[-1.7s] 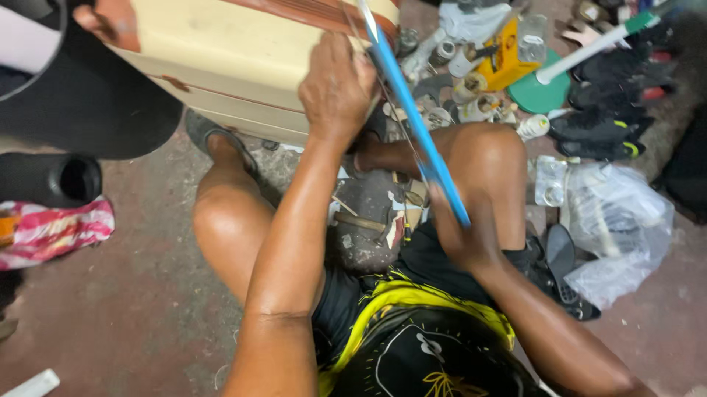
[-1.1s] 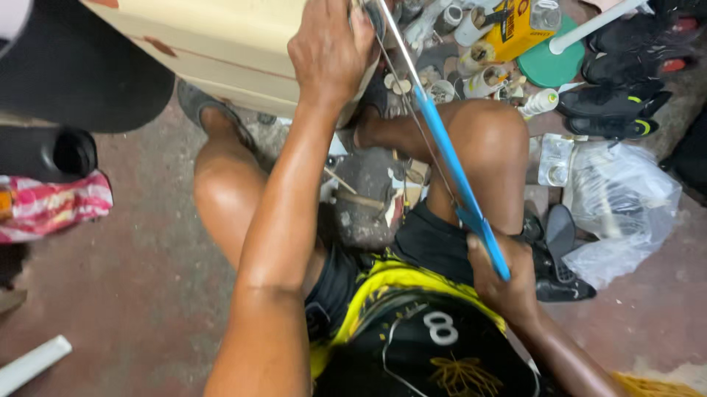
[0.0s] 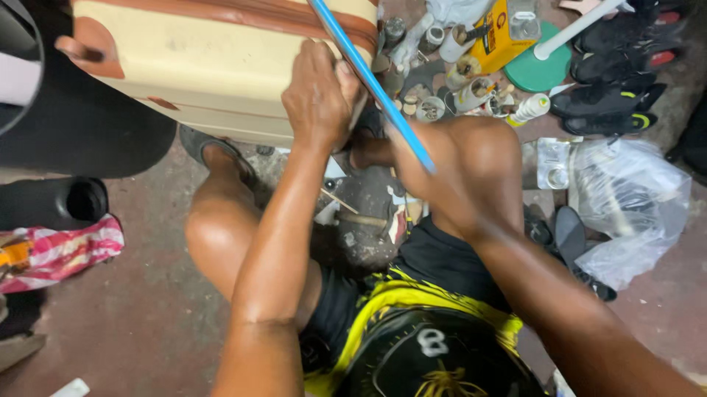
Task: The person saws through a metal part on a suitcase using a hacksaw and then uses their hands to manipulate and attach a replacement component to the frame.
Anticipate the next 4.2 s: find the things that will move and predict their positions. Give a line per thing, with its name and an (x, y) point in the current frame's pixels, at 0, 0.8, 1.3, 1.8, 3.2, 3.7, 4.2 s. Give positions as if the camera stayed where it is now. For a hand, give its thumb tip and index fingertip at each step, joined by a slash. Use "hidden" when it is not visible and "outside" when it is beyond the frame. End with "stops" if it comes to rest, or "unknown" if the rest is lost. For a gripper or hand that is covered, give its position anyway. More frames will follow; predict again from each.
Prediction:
blue hacksaw: (365, 77) (421, 154) (417, 148) (386, 69) (383, 91) (577, 86) (467, 214)
cream suitcase with brown trim: (221, 55) (214, 68) (213, 71) (224, 68) (227, 95) (245, 46) (290, 11)
dark grey suitcase wheel: (343, 60) (343, 60) (343, 60) (343, 60) (343, 60) (343, 60) (386, 54)
left hand: (344, 55)/(322, 32) (341, 74)/(321, 50) (347, 75)/(327, 48) (366, 82)/(354, 71) (349, 81)/(339, 82) (347, 73)/(337, 71) (348, 57)/(357, 64)
right hand: (425, 156)/(415, 141) (436, 213)/(433, 208) (434, 204)/(431, 208) (399, 149)/(397, 153) (391, 157)/(389, 167) (552, 157)/(542, 181) (492, 249)/(490, 253)

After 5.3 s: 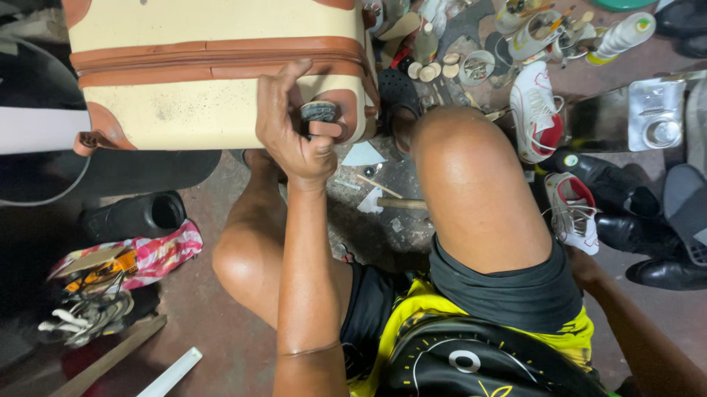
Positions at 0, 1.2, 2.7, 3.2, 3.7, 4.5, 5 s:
cream suitcase with brown trim: (219, 64) (245, 87) (252, 65) (198, 83) (195, 76) stops
dark grey suitcase wheel: (319, 111) (336, 127) hidden (345, 134) (336, 128) (335, 121) (322, 131)
left hand: (321, 141)/(304, 69) (305, 106)/(306, 99) (370, 94)/(355, 77) (307, 102)/(317, 109) (297, 101)/(308, 99) (304, 103)/(314, 108) (299, 104)/(311, 107)
right hand: (545, 253)/(543, 231) (531, 255)/(539, 256) (331, 99)/(332, 80) (375, 120)/(364, 115) (352, 133)/(351, 102) (356, 128)/(352, 115) (341, 141)/(332, 109)

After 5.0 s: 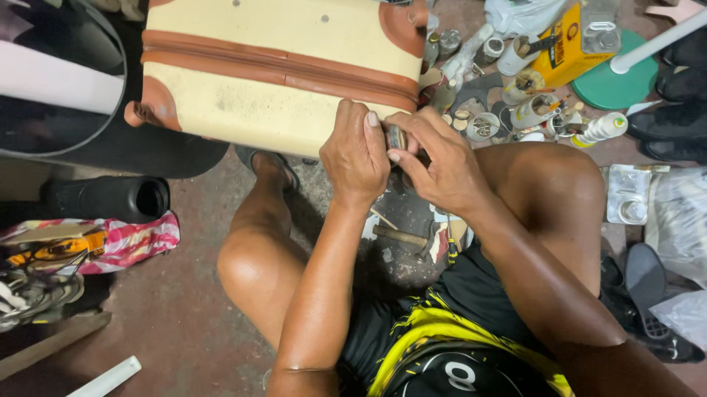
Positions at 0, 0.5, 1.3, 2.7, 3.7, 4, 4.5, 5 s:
cream suitcase with brown trim: (281, 69) (274, 64) (275, 76) (278, 74) (278, 71) (277, 72) (284, 72) (269, 80)
dark grey suitcase wheel: (395, 138) (390, 126) (395, 139) (392, 132) (391, 131) (397, 134) (400, 152) (422, 133)
left hand: (368, 113)/(374, 118) (367, 116)/(371, 124) (365, 112)/(367, 122) (359, 112)/(366, 123) (362, 112)/(370, 124) (360, 112)/(369, 123) (360, 112)/(366, 123) (278, 116)/(316, 131)
right hand: (392, 153)/(392, 123) (398, 129)/(395, 119) (397, 130)/(385, 126) (389, 140)/(385, 125) (389, 141)/(387, 126) (386, 146)/(397, 119) (395, 157)/(389, 124) (406, 138)/(401, 118)

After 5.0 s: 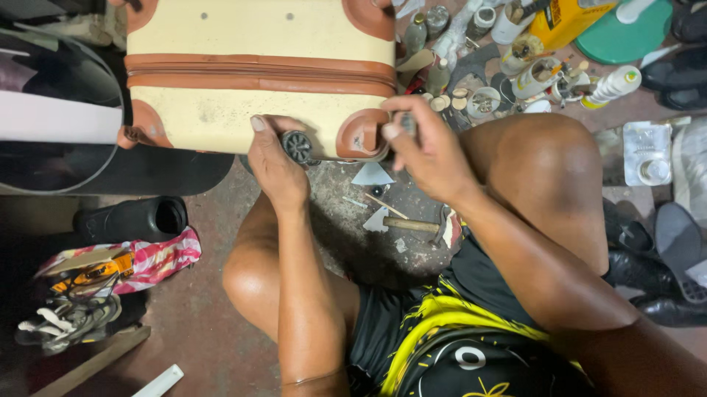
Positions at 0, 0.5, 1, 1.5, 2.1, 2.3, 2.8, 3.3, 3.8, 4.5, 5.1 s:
dark grey suitcase wheel: (405, 124) (392, 170) (549, 171) (452, 153) hidden hidden hidden hidden hidden hidden hidden
dark grey suitcase wheel: (296, 146) (383, 165) (541, 163) (447, 150) hidden hidden hidden hidden hidden hidden hidden
left hand: (258, 120)/(299, 131) (363, 163)/(360, 136) (246, 159)/(253, 164) (236, 159)/(243, 168) (171, 174)/(199, 154) (165, 218)/(179, 185) (208, 292)/(207, 292) (279, 295)/(282, 299) (216, 316)/(214, 314) (295, 226)/(279, 223) (303, 236)/(299, 235)
right hand: (389, 130)/(383, 110) (396, 141)/(385, 147) (557, 153)/(540, 151) (463, 147)/(450, 151) (492, 177)/(483, 171) (566, 143)/(554, 137) (532, 162)/(526, 151) (501, 175)/(500, 167) (504, 176)/(503, 168) (519, 179)/(522, 170) (500, 246)/(499, 256)

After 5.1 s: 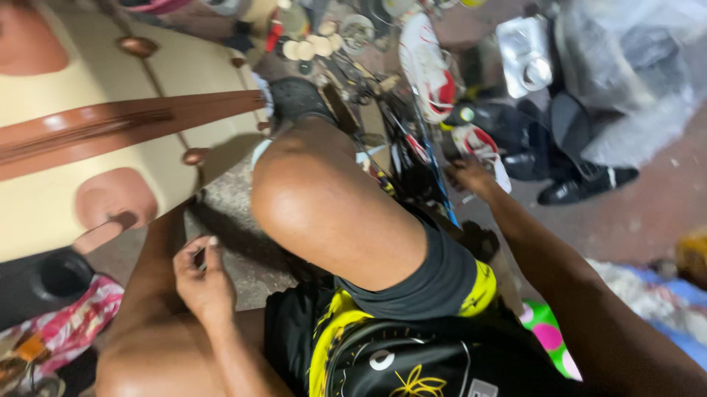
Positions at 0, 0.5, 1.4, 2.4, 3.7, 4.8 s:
blue hacksaw: (437, 176) (437, 176) (438, 163) (420, 161) hidden hidden
cream suitcase with brown trim: (116, 132) (116, 132) (116, 132) (116, 132) (116, 132) (87, 143)
wooden brush: (340, 108) (340, 108) (340, 108) (340, 108) (282, 153) outside
left hand: (212, 239)/(207, 239) (208, 236)/(200, 234) (240, 238)/(224, 232) (250, 239)/(241, 230) (256, 226)/(246, 221) (206, 173)/(207, 174)
right hand: (442, 167)/(443, 177) (456, 176)/(466, 181) (417, 136)/(427, 129) (417, 140)/(413, 141) (373, 97)/(362, 101) outside

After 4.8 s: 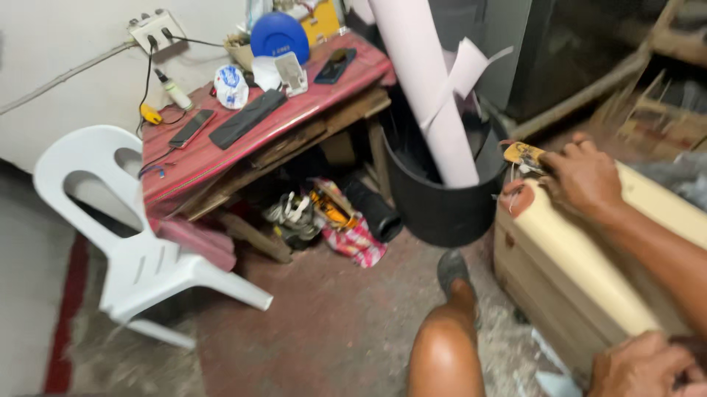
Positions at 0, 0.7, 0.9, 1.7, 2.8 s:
cream suitcase with brown trim: (602, 259) (636, 251) (642, 253) (636, 255) (619, 238)
wooden brush: (532, 161) (553, 173) (515, 225) outside (654, 182)
left hand: (695, 378)/(674, 369) outside/(704, 366) outside/(699, 362) outside/(693, 382) outside/(691, 363)
right hand: (534, 176)/(535, 150) (563, 190)/(573, 176) (533, 221)/(537, 190) outside (663, 215)/(680, 180)

